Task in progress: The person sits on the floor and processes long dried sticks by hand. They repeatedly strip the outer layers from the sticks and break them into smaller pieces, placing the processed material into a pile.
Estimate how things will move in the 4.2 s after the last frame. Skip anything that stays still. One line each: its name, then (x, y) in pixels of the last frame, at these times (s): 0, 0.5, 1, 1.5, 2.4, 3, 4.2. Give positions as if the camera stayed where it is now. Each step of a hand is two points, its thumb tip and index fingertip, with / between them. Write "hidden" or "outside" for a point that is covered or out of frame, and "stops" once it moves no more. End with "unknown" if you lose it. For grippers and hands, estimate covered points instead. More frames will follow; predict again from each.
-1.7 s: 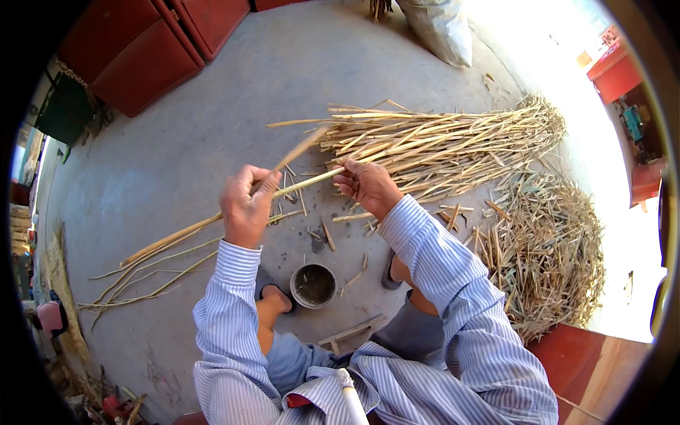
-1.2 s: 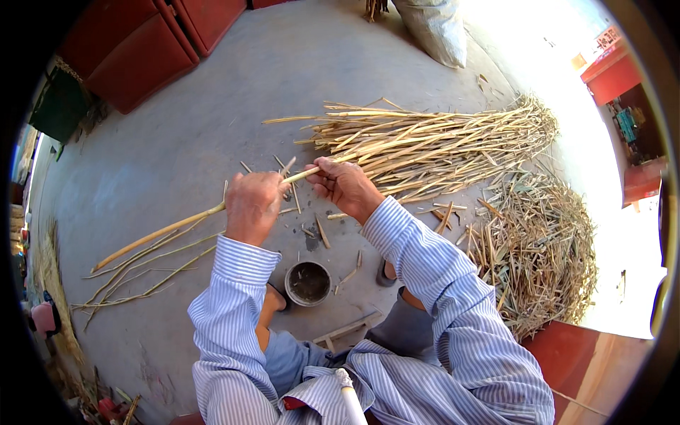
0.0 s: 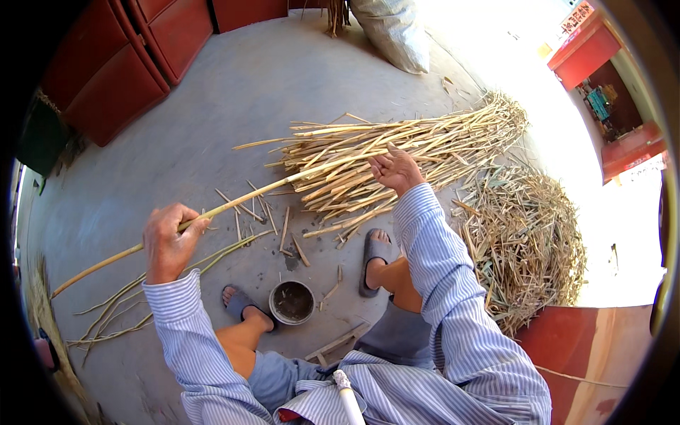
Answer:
long thin dried reed stalk: (310, 172) (309, 170) (303, 169) (303, 169) (300, 182) (293, 170) (278, 183)
left hand: (202, 223)/(191, 223) (263, 207)/(252, 202) (256, 207)/(247, 214) (258, 201)/(243, 203) (266, 202)/(257, 203) (243, 207)/(233, 213) (228, 215)/(222, 215)
right hand: (390, 143)/(379, 152) (327, 153)/(322, 162) (331, 148)/(320, 142) (341, 139)/(336, 149) (325, 164)/(319, 172) (387, 126)/(375, 120) (381, 127)/(377, 134)

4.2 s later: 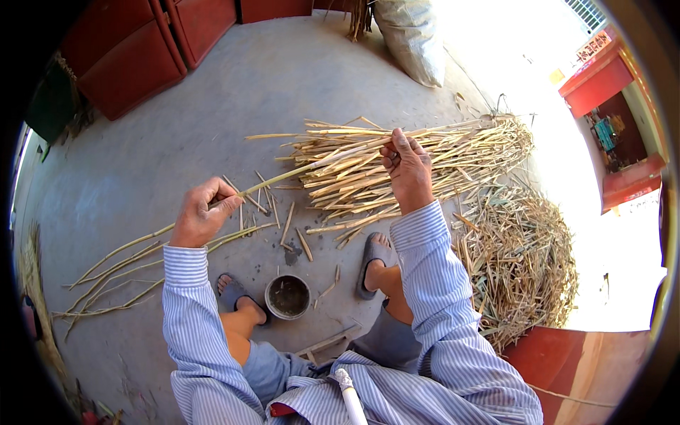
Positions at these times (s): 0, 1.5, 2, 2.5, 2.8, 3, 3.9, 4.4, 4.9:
long thin dried reed stalk: (295, 172) (241, 205) (235, 203) (238, 224) (245, 195) (265, 180) (287, 180) (283, 180) (273, 185)
left hand: (242, 198)/(235, 198) (204, 221)/(200, 223) (243, 204)/(236, 205) (257, 216)/(250, 213) (249, 197)/(244, 197) (256, 187)/(253, 189) (279, 187)/(267, 191) (266, 192)/(254, 201) (262, 195)/(258, 197)
right hand: (399, 131)/(394, 138) (495, 187)/(484, 183) (287, 300)/(288, 291) (281, 294)/(284, 291) (269, 211)/(263, 198) (300, 167)/(291, 153) (307, 157)/(305, 167) (313, 152)/(306, 150) (321, 152)/(316, 147)

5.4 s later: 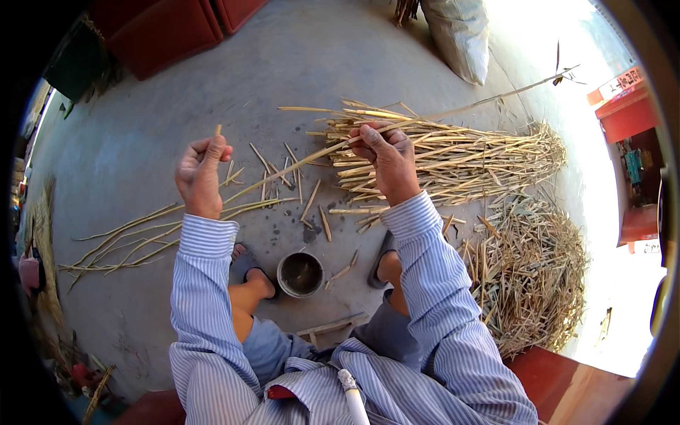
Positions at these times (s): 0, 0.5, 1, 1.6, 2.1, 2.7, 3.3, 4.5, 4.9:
long thin dried reed stalk: (308, 159) (288, 159) (308, 167) (290, 169) (296, 160) (288, 173) (293, 167) (291, 172) (266, 185)
left hand: (227, 141)/(225, 144) (285, 169)/(275, 158) (222, 147)/(216, 155) (276, 182)/(260, 181) (299, 163)/(289, 161) (284, 186)/(276, 181) (302, 169)/(291, 169) (301, 172)/(290, 171) (280, 184)/(271, 182)
right hand: (369, 125)/(365, 125) (365, 124)/(359, 124) (364, 131)/(357, 128) (360, 128)/(354, 127) (344, 135)/(336, 134) (412, 118)/(404, 125) (363, 133)/(357, 135) (352, 135)/(351, 144) (404, 121)/(397, 119)

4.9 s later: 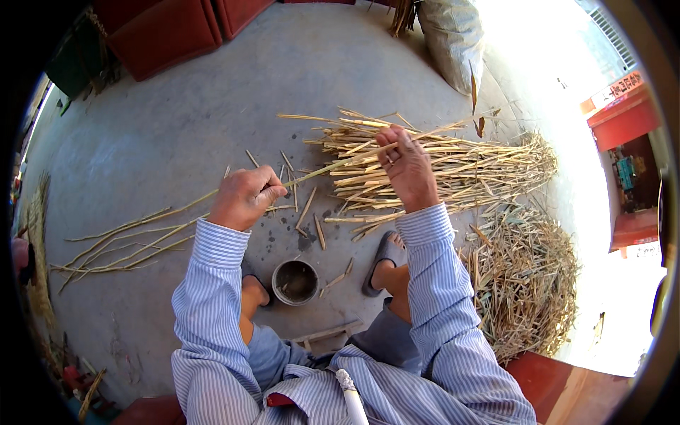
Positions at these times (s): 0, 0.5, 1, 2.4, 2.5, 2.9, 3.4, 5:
long thin dried reed stalk: (268, 190) (256, 189) (269, 181) (253, 185) (241, 189) (269, 184) (270, 186) (240, 201)
left hand: (282, 190)/(273, 188) (251, 197)/(245, 192) (300, 176)/(291, 175) (265, 186)/(254, 184) (252, 191)/(244, 188) (300, 179)/(290, 176) (301, 180)/(293, 179) (268, 201)/(259, 198)
right hand: (404, 131)/(397, 129) (427, 125)/(421, 133) (395, 140)/(380, 142) (432, 132)/(425, 138) (436, 133)/(429, 139) (430, 132)/(422, 138) (383, 143)/(377, 153) (438, 148)/(425, 144)

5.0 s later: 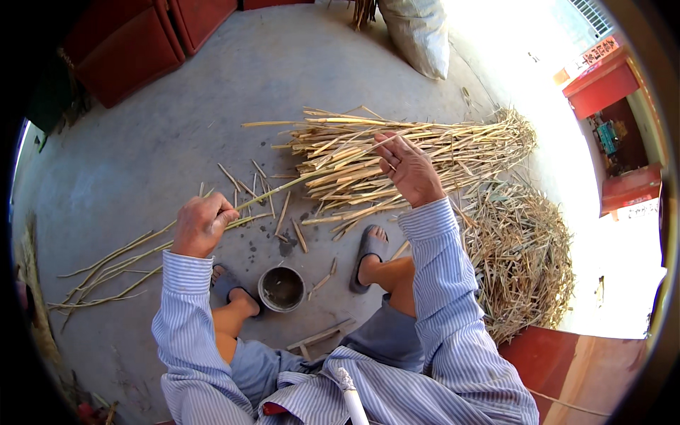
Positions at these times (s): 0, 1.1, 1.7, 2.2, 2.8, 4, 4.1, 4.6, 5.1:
long thin dried reed stalk: (218, 216) (174, 231) (159, 250) (159, 250) (159, 250) hidden hidden hidden hidden
long thick dried reed stalk: hidden hidden hidden hidden (441, 187) (313, 203) (303, 210) (297, 204) (297, 201)
left hand: (235, 215)/(226, 213) (198, 229)/(196, 226) (205, 248)/(194, 240) (226, 248)/(218, 233) (248, 235)/(245, 217) (257, 229)/(247, 223) (260, 231)/(249, 226) (239, 242)/(230, 237) (208, 199)/(189, 194)
right hand: (402, 137)/(389, 135) (344, 153)/(341, 158) (206, 244)/(209, 237) (329, 234)/(328, 236) (380, 192)/(376, 193) (293, 200)/(290, 202) (288, 206)/(285, 208) (349, 176)/(344, 176) (335, 182)/(329, 182)

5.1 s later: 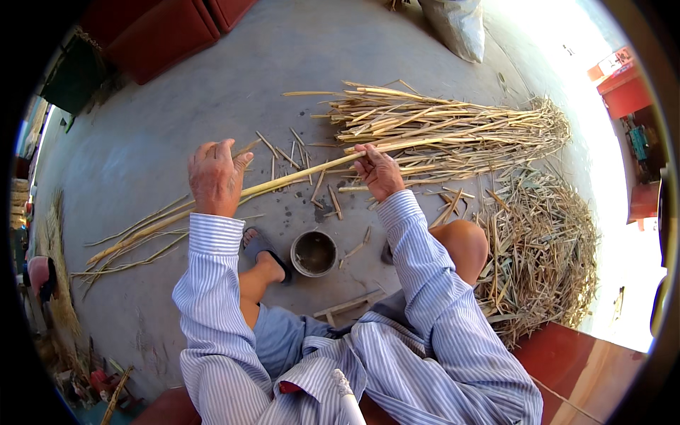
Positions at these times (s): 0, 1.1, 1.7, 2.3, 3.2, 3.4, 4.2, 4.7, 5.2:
long thick dried reed stalk: (335, 163) (335, 169) (305, 169) (303, 169) (300, 172) (287, 179) (301, 176) (290, 177) (296, 178)
left hand: (250, 151)/(231, 146) (305, 176)/(284, 182) (283, 182)/(265, 183) (274, 183)/(258, 185) (260, 185)/(247, 182) (251, 193)/(239, 190) (260, 187)/(243, 187) (233, 191)/(218, 193) (256, 193)/(240, 190)
right hand: (372, 146)/(366, 146) (366, 155)/(359, 153) (357, 151)/(352, 154) (383, 143)/(377, 145) (426, 143)/(420, 149) (409, 146)/(396, 145) (396, 147)/(390, 153) (385, 155)/(380, 154) (398, 147)/(391, 154)

